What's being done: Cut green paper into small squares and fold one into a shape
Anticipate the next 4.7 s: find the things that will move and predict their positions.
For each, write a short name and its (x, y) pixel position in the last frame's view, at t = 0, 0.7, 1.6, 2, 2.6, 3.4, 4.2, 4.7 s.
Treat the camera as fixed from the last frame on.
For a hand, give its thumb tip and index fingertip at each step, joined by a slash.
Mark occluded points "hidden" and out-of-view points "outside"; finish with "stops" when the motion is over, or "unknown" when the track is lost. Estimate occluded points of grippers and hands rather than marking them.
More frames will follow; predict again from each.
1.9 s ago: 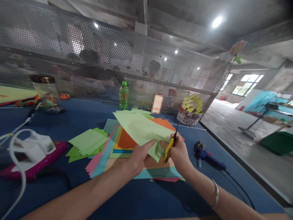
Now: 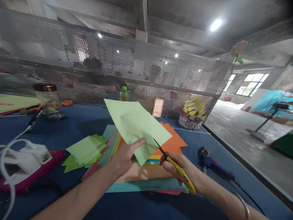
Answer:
large light green paper sheet: (136, 127) (138, 128) (139, 126) (139, 127) (133, 125) (152, 130) (152, 142) (151, 141)
scissors with yellow and red handles: (174, 165) (175, 166) (175, 168) (174, 168) (184, 166) (185, 176) stops
small light green paper square: (143, 150) (144, 150) (144, 151) (144, 151) (140, 147) (154, 161) (163, 144) (164, 146)
left hand: (147, 138)/(146, 133) (148, 138)/(147, 134) (149, 138)/(147, 134) (148, 139)/(147, 134) (145, 136)/(144, 131) (155, 152)/(155, 143) (141, 136)/(145, 135) (141, 134)/(144, 134)
right hand: (163, 163)/(163, 168) (164, 162)/(163, 170) (162, 163)/(165, 173) (163, 165)/(169, 173) (172, 163)/(180, 172) (153, 148)/(156, 148) (170, 137)/(173, 140) (171, 140)/(174, 141)

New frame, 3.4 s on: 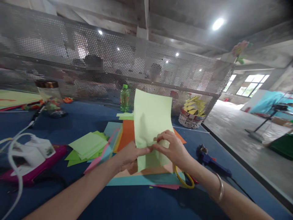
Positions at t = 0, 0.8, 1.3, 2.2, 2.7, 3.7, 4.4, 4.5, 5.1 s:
large light green paper sheet: (153, 127) (152, 139) (151, 138) (156, 131) (151, 135) (150, 136) stops
small light green paper square: (155, 156) (163, 141) (164, 143) (163, 133) (158, 139) (156, 139) (157, 145) stops
left hand: (155, 147)/(156, 140) (142, 132)/(146, 132) (142, 131)/(145, 131) (142, 133)/(150, 130) (145, 137)/(151, 137) (151, 144)/(151, 140) (150, 147)/(151, 143) (150, 147)/(150, 143) (148, 146)/(150, 144)
right hand: (154, 144)/(157, 144) (170, 134)/(173, 137) (171, 137)/(174, 138) (172, 129)/(175, 132) (168, 132)/(171, 136) (166, 133)/(169, 137) (155, 140)/(159, 140) (155, 141)/(159, 143) (155, 141)/(159, 143)

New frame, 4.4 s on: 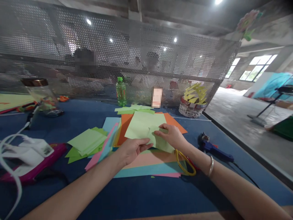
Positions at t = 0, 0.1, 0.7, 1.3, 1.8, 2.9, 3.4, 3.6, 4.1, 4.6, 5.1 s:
large light green paper sheet: (147, 128) (147, 128) (148, 128) (148, 128) (148, 128) (147, 128) (141, 126) (144, 127) (146, 127) stops
small light green paper square: (156, 136) (156, 136) (156, 137) (157, 137) (156, 137) (155, 136) (149, 129) (150, 130) (151, 131) (151, 130) (148, 131)
left hand: (150, 140)/(150, 136) (149, 139)/(149, 135) (148, 138)/(149, 136) (148, 138)/(150, 136) (148, 136)/(150, 135) (149, 140)/(150, 136) (144, 133)/(143, 131) (145, 136)/(145, 132) (146, 136)/(146, 134) (157, 139)/(158, 138) (158, 140)/(155, 135)
right hand: (155, 132)/(158, 131) (155, 132)/(158, 134) (155, 133)/(159, 135) (155, 132)/(159, 135) (155, 133)/(159, 135) (154, 132)/(159, 134) (164, 122)/(164, 126) (161, 125)/(160, 125) (159, 127)/(159, 126) (161, 125)/(161, 124) (159, 127)/(159, 125)

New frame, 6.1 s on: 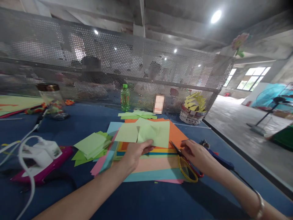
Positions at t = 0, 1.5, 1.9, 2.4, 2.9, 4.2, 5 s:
large light green paper sheet: (144, 133) (123, 124) (126, 125) stops
scissors with yellow and red handles: (185, 162) (142, 160) (132, 158) stops
small light green paper square: (146, 134) (129, 121) (132, 123) (133, 124) stops
left hand: (155, 141)/(151, 140) (136, 126)/(134, 124) (139, 128)/(137, 127) (140, 129)/(138, 126) stops
right hand: (180, 149)/(182, 150) (146, 148)/(150, 156) (141, 144)/(148, 156) (139, 146)/(147, 154) (140, 144)/(148, 155) (143, 145)/(148, 160) (143, 144)/(149, 158)

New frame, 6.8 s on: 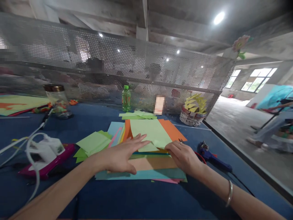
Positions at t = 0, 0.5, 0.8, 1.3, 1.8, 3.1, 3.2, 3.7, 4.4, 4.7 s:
large light green paper sheet: (149, 134) (138, 142) (135, 147) (135, 152) (134, 154) (139, 146) (139, 145) (135, 146) stops
small light green paper square: (160, 144) (157, 144) (159, 144) (166, 132) (170, 131) stops
left hand: (134, 168)/(150, 141) (129, 153)/(137, 152) (134, 162)/(141, 158) (131, 171)/(141, 165) (134, 175)/(142, 172) (112, 145)/(109, 142) (111, 145)/(109, 140) (157, 183)/(164, 161) (160, 179)/(164, 158) (160, 178)/(164, 158)
right hand: (171, 149)/(165, 151) (176, 144)/(170, 145) (164, 151)/(160, 145) (174, 138)/(166, 132) (171, 171)/(160, 159) (164, 147)/(173, 148) (164, 147)/(173, 149) (164, 148)/(172, 151) stops

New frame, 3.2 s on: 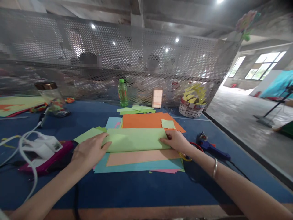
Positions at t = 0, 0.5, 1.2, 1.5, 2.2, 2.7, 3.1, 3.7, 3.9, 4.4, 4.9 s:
large light green paper sheet: (136, 139) (132, 140) (131, 140) (130, 140) (131, 140) (131, 140) (131, 140) (134, 140) stops
left hand: (109, 140)/(106, 136) (154, 174)/(161, 153) (158, 170)/(161, 150) (157, 169)/(161, 150) (157, 169)/(162, 150) (158, 169)/(161, 151) (157, 170)/(159, 152) (149, 170)/(154, 151) (142, 170)/(148, 150) (131, 175)/(137, 152) (113, 178)/(121, 154)
right hand: (162, 140)/(171, 141) (162, 141)/(170, 143) (161, 142)/(169, 143) (161, 142)/(169, 144) (161, 142)/(170, 143) (164, 141)/(167, 134) (163, 148)/(163, 147) (163, 148)/(165, 148) stops

